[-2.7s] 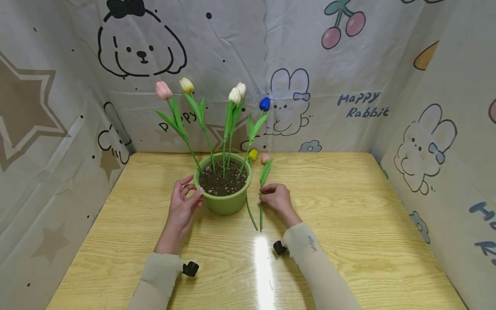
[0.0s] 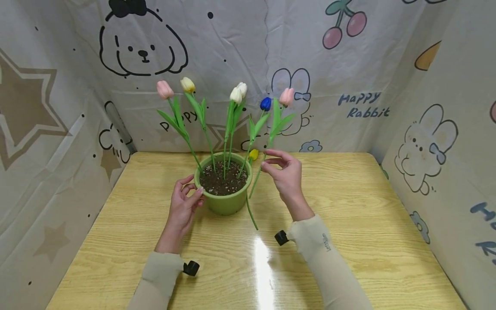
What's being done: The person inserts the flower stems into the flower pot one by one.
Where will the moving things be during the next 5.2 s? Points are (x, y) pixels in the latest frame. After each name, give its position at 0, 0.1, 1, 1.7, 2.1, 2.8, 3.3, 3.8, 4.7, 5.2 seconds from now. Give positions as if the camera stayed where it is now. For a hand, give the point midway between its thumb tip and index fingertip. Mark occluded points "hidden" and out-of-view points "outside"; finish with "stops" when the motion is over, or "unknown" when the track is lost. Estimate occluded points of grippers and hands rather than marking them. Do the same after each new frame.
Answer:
pink artificial tulip: (269, 143) (266, 142) (252, 135) (241, 137) (233, 137) (225, 138) (220, 138) (217, 140) (215, 139) (214, 142)
right hand: (262, 158) (259, 157) (243, 152) (234, 153) (229, 154) (220, 156) (217, 156) (215, 158) stops

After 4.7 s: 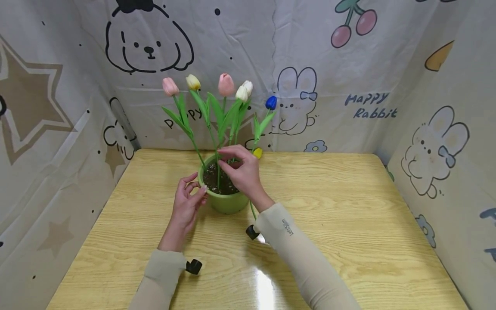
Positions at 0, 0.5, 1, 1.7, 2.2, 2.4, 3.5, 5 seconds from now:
pink artificial tulip: (220, 138) (218, 140) (215, 144) (217, 146) (215, 149) stops
right hand: (218, 156) (217, 158) (216, 163) (217, 165) (215, 169) (214, 170) (214, 170) (242, 154)

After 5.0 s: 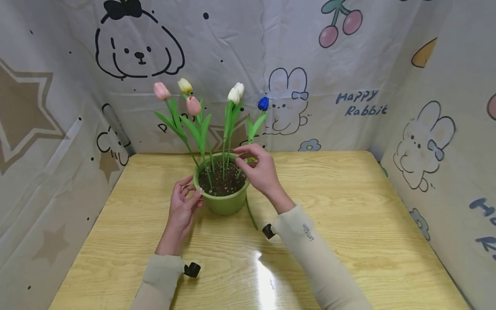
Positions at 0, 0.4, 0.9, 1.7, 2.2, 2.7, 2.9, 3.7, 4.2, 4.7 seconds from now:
bright yellow artificial tulip: (246, 196) (246, 196) (246, 196) (251, 187) (253, 187) (257, 188) (259, 186) (267, 169) (276, 149) (280, 135)
right hand: (235, 155) (259, 156) (255, 184) (247, 195) (250, 197) (253, 196) (255, 193) (266, 179) (274, 165) (276, 155)

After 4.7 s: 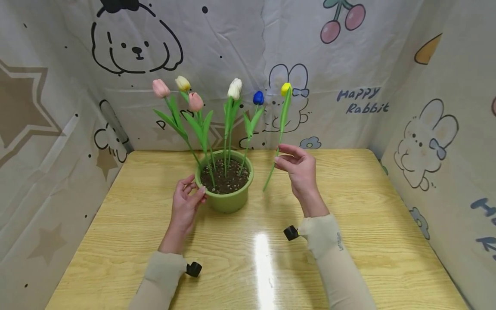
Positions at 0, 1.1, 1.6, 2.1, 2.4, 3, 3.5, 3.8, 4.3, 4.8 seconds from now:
bright yellow artificial tulip: (281, 136) (265, 132) (259, 130) (256, 128) (254, 128) (251, 132) (246, 133) (244, 134) (239, 139) (239, 140)
right hand: (275, 153) (260, 150) (256, 151) (252, 150) (251, 151) (247, 154) (242, 156) (241, 158) (236, 163) (236, 165)

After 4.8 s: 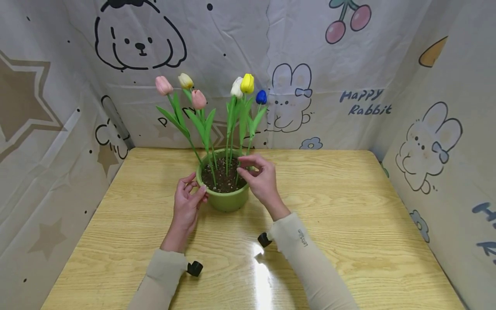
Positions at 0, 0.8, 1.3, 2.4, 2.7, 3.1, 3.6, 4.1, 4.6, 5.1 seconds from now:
bright yellow artificial tulip: (241, 139) (230, 141) (235, 142) (233, 144) (233, 144) (232, 144) (231, 144) (234, 144) stops

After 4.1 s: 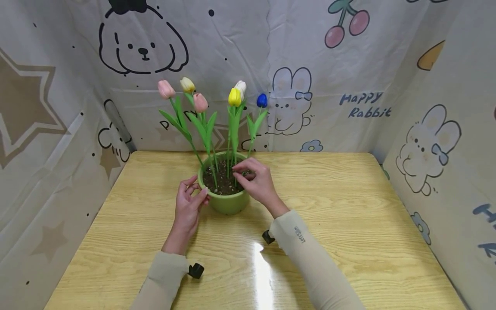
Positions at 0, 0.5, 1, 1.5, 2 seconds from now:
right hand: (235, 172) (236, 172) (238, 171) (246, 171) (256, 171)

